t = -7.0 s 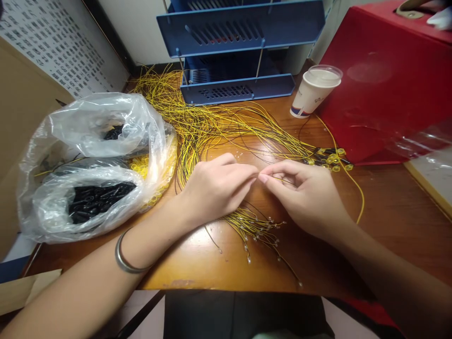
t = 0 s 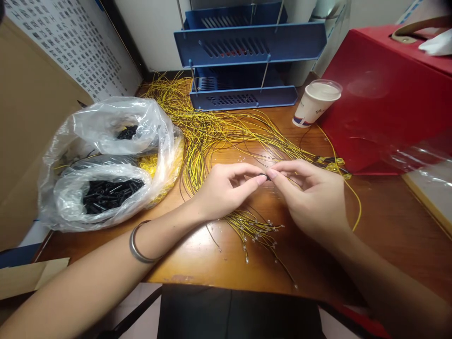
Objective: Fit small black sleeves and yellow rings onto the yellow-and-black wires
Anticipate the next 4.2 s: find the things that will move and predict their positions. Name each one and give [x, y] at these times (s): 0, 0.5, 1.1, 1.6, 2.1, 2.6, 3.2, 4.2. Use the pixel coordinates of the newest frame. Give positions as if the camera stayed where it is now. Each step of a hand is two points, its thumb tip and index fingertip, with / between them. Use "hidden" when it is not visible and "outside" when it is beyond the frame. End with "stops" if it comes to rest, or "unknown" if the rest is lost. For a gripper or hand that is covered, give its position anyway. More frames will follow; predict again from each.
small black sleeve: [266, 177] [250, 175] [252, 171] [253, 171] [248, 167] [245, 166] [247, 168] [252, 172]
left hand: [267, 180]/[268, 181] [260, 181]/[253, 178] [261, 179]/[261, 173] [261, 177]/[261, 180] [256, 172]/[255, 177] [255, 170]/[254, 176] [255, 174]/[256, 165] [257, 179]/[254, 175]

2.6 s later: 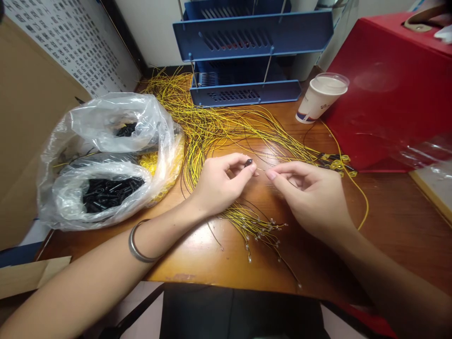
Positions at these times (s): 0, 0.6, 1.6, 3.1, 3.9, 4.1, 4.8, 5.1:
small black sleeve: [248, 163] [250, 165] [255, 170] stops
left hand: [257, 167]/[256, 174] [258, 172]/[258, 162] [260, 176]/[257, 173] [262, 177]/[257, 173] [261, 178]/[259, 175] [261, 178]/[258, 174] [262, 178]/[261, 175] [262, 177]/[263, 173]
right hand: [270, 174]/[267, 178] [272, 173]/[272, 177] [275, 175]/[272, 178] [274, 176]/[275, 183] stops

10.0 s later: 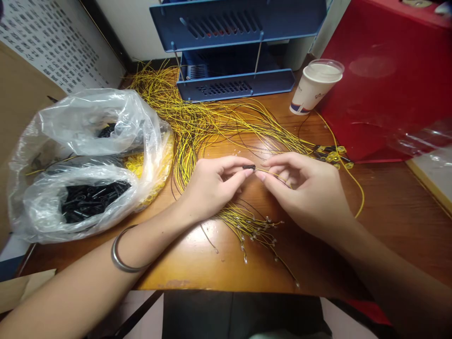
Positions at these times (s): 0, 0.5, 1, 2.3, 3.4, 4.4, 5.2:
yellow-and-black wire: [278, 177] [280, 178] [281, 178] [282, 177] [281, 177] [281, 175] [284, 166]
small black sleeve: [249, 168] [248, 167] [249, 168] [250, 170] [251, 169] [253, 168] [260, 164]
left hand: [253, 172]/[255, 168] [253, 173]/[255, 169] [251, 174]/[255, 169] [251, 176]/[256, 172] [256, 176]/[257, 171] [256, 176]/[261, 168] [238, 189]/[239, 193]
right hand: [260, 174]/[262, 169] [265, 173]/[263, 176] [265, 174]/[264, 179] [265, 173]/[264, 177] [263, 173]/[261, 174] [260, 174]/[259, 171] [271, 168]/[268, 164]

